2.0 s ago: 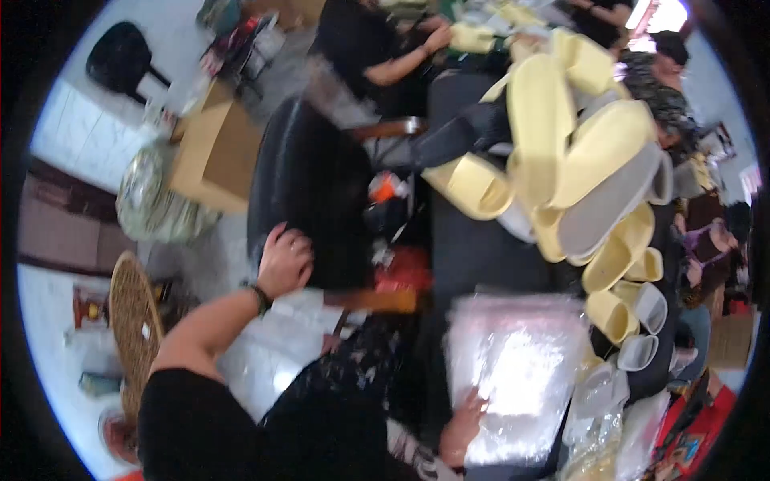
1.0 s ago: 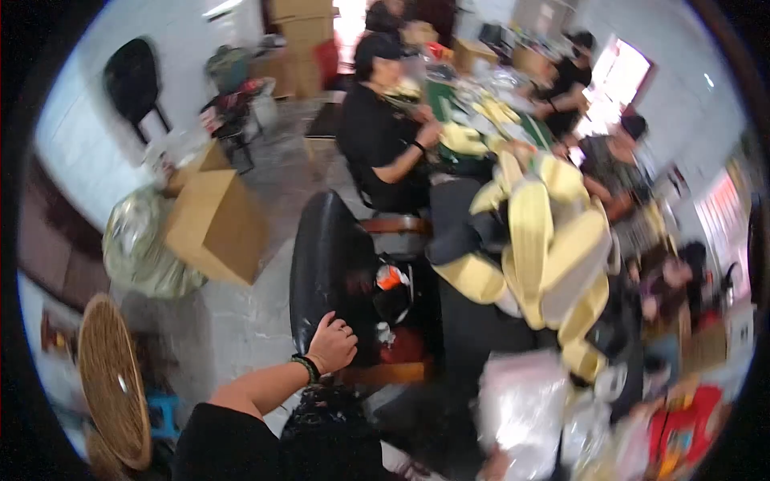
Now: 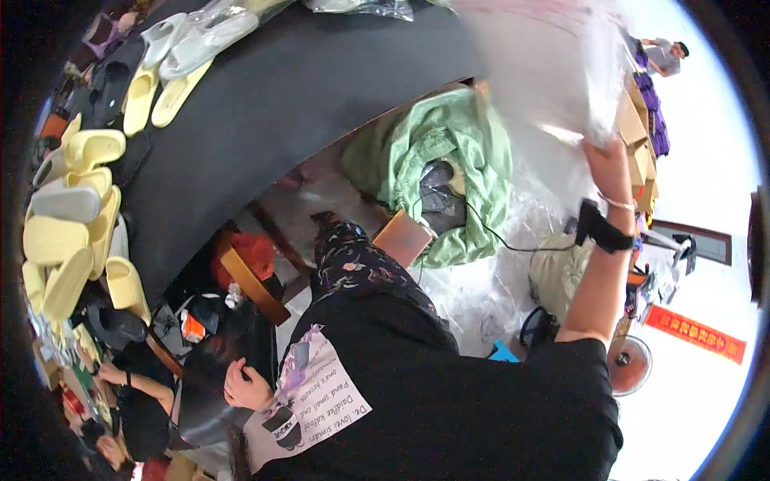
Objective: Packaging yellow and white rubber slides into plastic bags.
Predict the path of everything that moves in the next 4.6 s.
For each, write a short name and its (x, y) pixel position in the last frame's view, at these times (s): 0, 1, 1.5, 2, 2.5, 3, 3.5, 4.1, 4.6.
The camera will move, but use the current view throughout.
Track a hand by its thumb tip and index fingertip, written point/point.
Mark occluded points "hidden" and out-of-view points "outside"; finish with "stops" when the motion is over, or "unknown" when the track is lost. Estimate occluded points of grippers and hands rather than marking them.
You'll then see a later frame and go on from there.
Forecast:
stack of clear plastic bags: (547, 84) (261, 102) (99, 314) (155, 412) (176, 434) (149, 418) (112, 401) (76, 369) (80, 372)
left hand: (244, 369)/(241, 362) (270, 425)/(261, 424) (332, 441)/(327, 439) (328, 455)/(324, 452) (304, 476)/(302, 474) (236, 468)/(233, 465) (213, 470)/(211, 466) (139, 463)/(128, 463) (132, 444)/(116, 439)
right hand: (583, 139)/(580, 131) (458, 300)/(467, 225) outside/(163, 477) outside outside (156, 464)/(156, 465) (116, 447)/(113, 446) (80, 421)/(75, 417) (78, 414)/(74, 411)

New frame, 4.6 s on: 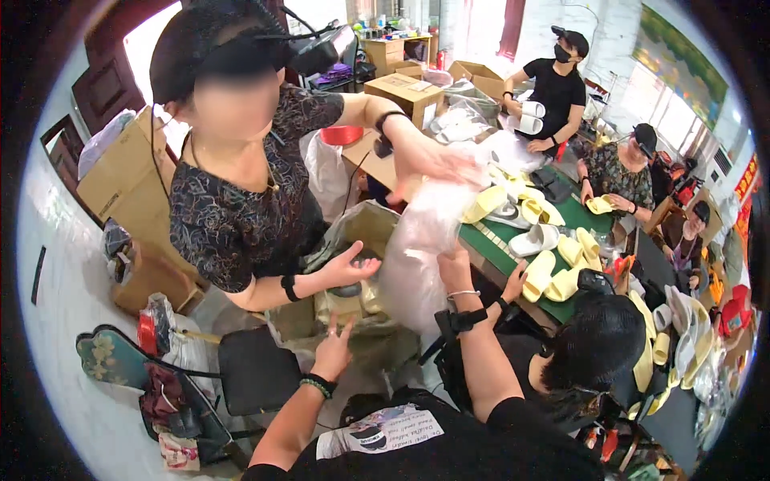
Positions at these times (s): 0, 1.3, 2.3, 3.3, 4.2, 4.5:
stack of clear plastic bags: (427, 244) (380, 177) (380, 177) (380, 177) hidden hidden
olive woven sack of slides: (343, 289) (363, 302) (382, 342) (407, 447) outside outside
left hand: (349, 356)/(354, 318) (322, 354)/(319, 344) (359, 421)/(359, 420) outside/(398, 478) (505, 470)/(508, 469) outside
right hand: (441, 252)/(438, 234) (386, 396)/(387, 390) outside outside outside outside

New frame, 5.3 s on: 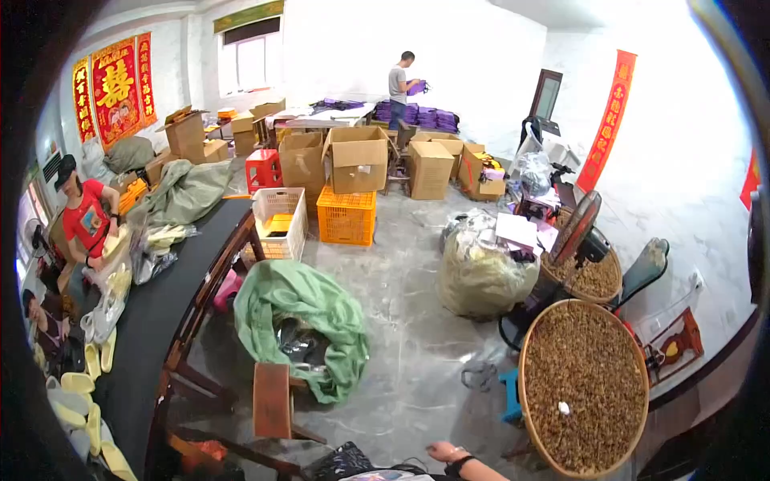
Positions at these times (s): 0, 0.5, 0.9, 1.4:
olive woven sack of slides: outside (311, 474) (357, 476) (361, 400)
left hand: (284, 443)/(282, 441) (335, 439)/(332, 439) (391, 417)/(389, 420) (387, 328)/(388, 334)
right hand: (429, 448)/(426, 445) (484, 391)/(482, 390) (454, 292)/(451, 291) (447, 294)/(444, 296)

